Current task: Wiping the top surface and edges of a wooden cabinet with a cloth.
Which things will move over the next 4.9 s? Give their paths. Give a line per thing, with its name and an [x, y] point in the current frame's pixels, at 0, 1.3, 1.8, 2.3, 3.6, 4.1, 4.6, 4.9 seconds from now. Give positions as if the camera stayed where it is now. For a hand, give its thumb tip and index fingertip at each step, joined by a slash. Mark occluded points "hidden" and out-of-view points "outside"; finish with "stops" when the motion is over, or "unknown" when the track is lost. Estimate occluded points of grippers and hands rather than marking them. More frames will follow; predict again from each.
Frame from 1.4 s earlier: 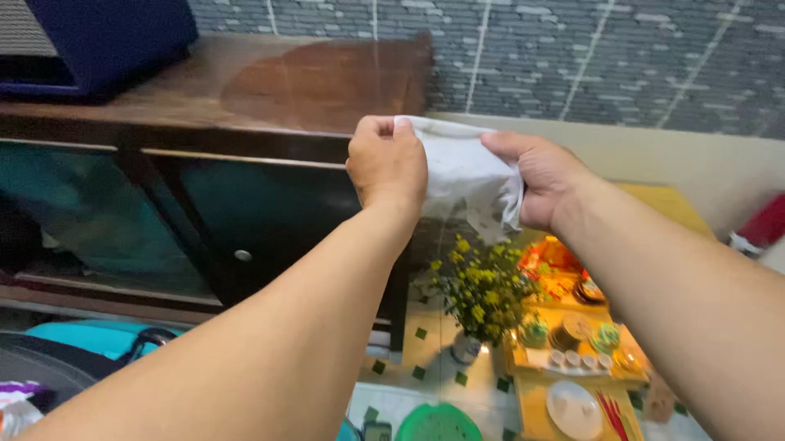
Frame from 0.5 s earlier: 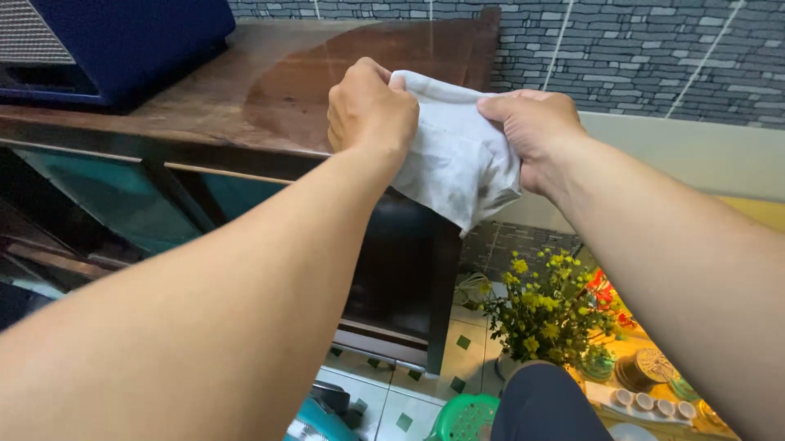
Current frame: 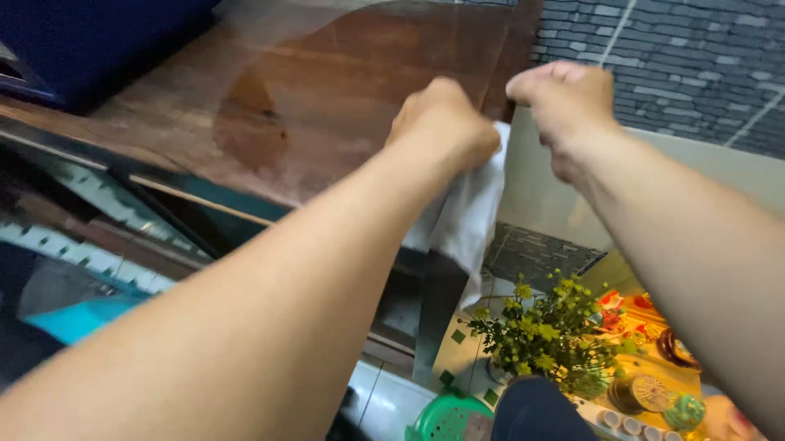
white cleaning wipe: [472, 214] [473, 59] [460, 100] [512, 36] [499, 52] [498, 61] [508, 28] [497, 57]
left hand: [482, 141]/[459, 124] [388, 41]/[395, 32] [406, 46]/[414, 38] [469, 15]/outside [434, 15]/[439, 7] [459, 6]/[457, 3] [448, 12]/[452, 2] [449, 11]/[453, 2]
right hand: [515, 90]/[516, 88] [486, 63]/[479, 51] [469, 117]/[457, 77] [514, 40]/[535, 4] [497, 58]/[526, 19] [488, 78]/[518, 37] [505, 32]/outside [490, 73]/[524, 33]

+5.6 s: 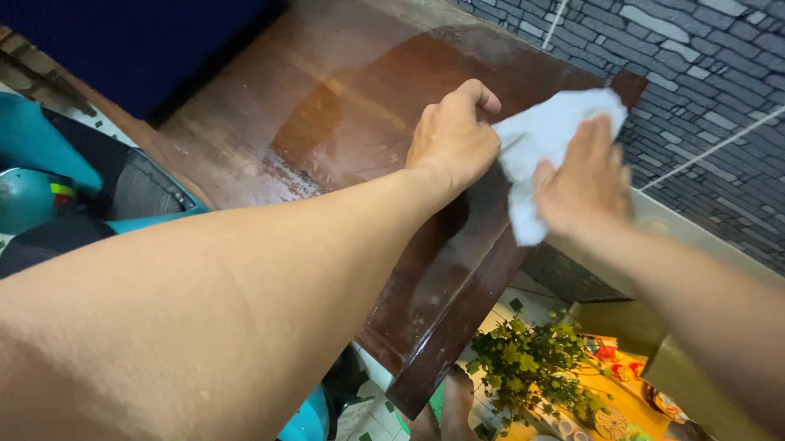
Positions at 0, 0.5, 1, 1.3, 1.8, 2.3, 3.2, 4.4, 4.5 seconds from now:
white cleaning wipe: [552, 149] [535, 169] [558, 142] [547, 162] [514, 197] [512, 168] [462, 132] [476, 144] [438, 191]
left hand: [482, 124]/[494, 106] [474, 130]/[486, 110] [480, 126]/[491, 104] [478, 122]/[494, 103] [435, 147]/[450, 121] [386, 170]/[401, 140] [281, 176]/[281, 150] [328, 126]/[333, 101] [325, 126]/[329, 101]
right hand: [542, 164]/[593, 119] [517, 185]/[572, 137] [550, 157]/[603, 112] [531, 178]/[578, 132] [505, 223]/[548, 168] [506, 183]/[530, 128] [437, 142]/[452, 90] [443, 147]/[510, 120] [410, 189]/[472, 150]

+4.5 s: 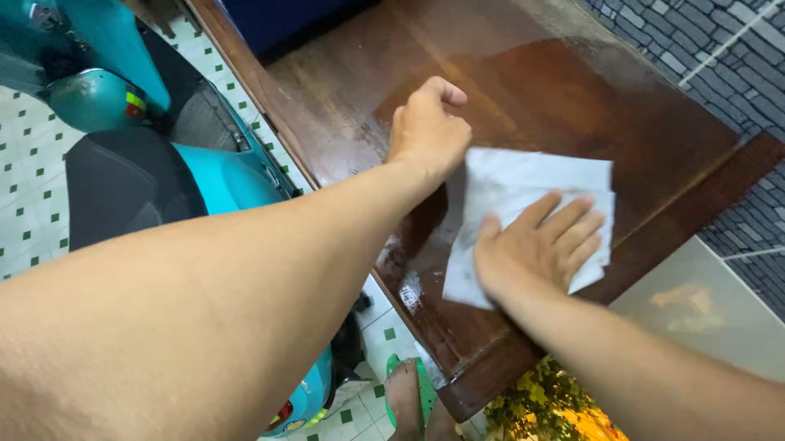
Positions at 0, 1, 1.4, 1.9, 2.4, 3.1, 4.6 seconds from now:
white cleaning wipe: [527, 220] [506, 177] [428, 145] [513, 125] [377, 198] [498, 164] [524, 42]
left hand: [447, 126]/[457, 102] [314, 152]/[319, 120] [272, 125]/[276, 97] [280, 104]/[286, 82] [309, 115]/[315, 96] [525, 150]/[521, 104] [553, 48]/[545, 7]
right hand: [500, 210]/[577, 190] [476, 183]/[496, 137] [390, 155]/[398, 108] [486, 128]/[496, 90] [348, 220]/[331, 179] [620, 132]/[616, 107] [673, 169]/[705, 123]

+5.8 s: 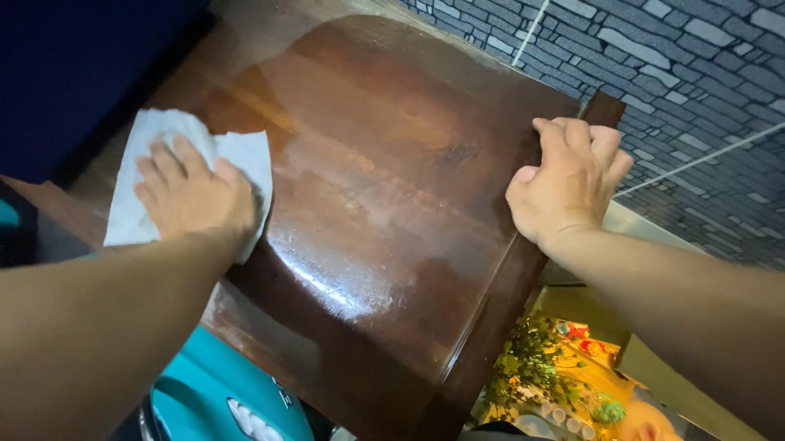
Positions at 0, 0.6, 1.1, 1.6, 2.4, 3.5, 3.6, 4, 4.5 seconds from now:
white cleaning wipe: [190, 184] [311, 203] [282, 326] [126, 235] hidden [462, 199] [485, 174] [527, 128] [411, 311]
left hand: [226, 163]/[178, 134] [347, 213]/[328, 157] [337, 331]/[267, 288] [162, 212]/[82, 199] unknown
right hand: [530, 173]/[536, 125] [523, 174]/[527, 135] [531, 165]/[537, 137] [538, 167]/[540, 137] [525, 171]/[522, 128] [560, 157]/[554, 127] [562, 155]/[561, 123] [566, 161]/[574, 112] [567, 154]/[563, 117]

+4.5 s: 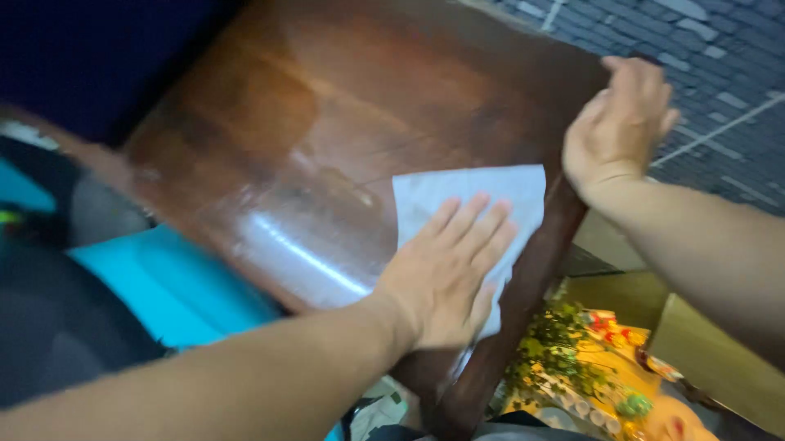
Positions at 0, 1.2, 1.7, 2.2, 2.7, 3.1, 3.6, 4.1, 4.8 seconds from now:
white cleaning wipe: [466, 239] [338, 187] [395, 140] [449, 159] [353, 145] [184, 136] [303, 116] [464, 162] [416, 196]
left hand: [491, 288]/[508, 220] [371, 214]/[363, 155] [429, 163]/[415, 109] [403, 110]/[430, 116] [400, 177]/[383, 122] [265, 124]/[230, 98] [353, 142]/[351, 127] [491, 200]/[505, 161] [441, 228]/[453, 198]
right hand: [610, 105]/[608, 69] [534, 168]/[532, 140] [531, 163]/[528, 130] [537, 164]/[534, 131] [536, 166]/[533, 135] [540, 168]/[538, 136] [538, 169]/[535, 138] [540, 162]/[534, 133] [549, 159]/[543, 131]

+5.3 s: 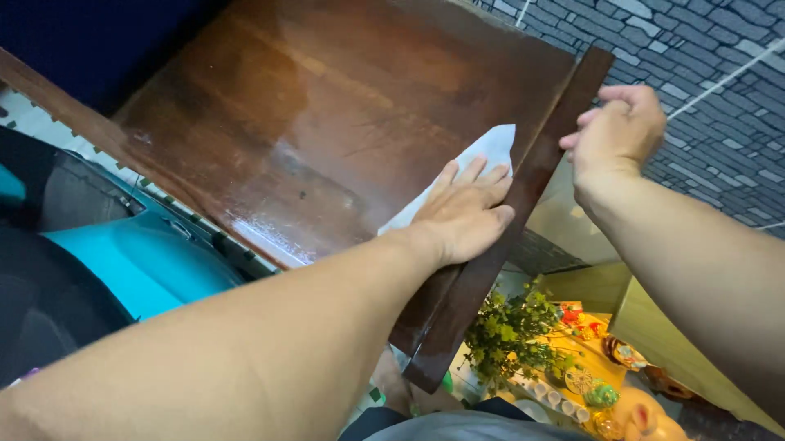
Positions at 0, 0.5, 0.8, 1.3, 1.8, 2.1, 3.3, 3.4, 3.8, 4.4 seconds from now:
white cleaning wipe: [456, 178] [529, 192] [536, 167] [537, 98] [512, 180] [536, 148] [434, 342] [420, 381] [392, 390] [359, 377]
left hand: [501, 203]/[501, 176] [511, 192]/[513, 178] [544, 174]/[525, 138] [466, 127]/[475, 110] [455, 111]/[466, 90] [458, 107]/[470, 87] [348, 157]/[353, 134] [345, 167]/[352, 143] [302, 203]/[311, 176] [275, 223]/[288, 200]
right hand: [617, 112]/[602, 93] [614, 169]/[594, 162] [568, 188]/[561, 168] [565, 100]/[578, 88] [548, 183]/[545, 185] [575, 152]/[569, 150] [480, 321]/[477, 320] [454, 366]/[459, 363] [442, 356]/[436, 347] [388, 365]/[391, 345]

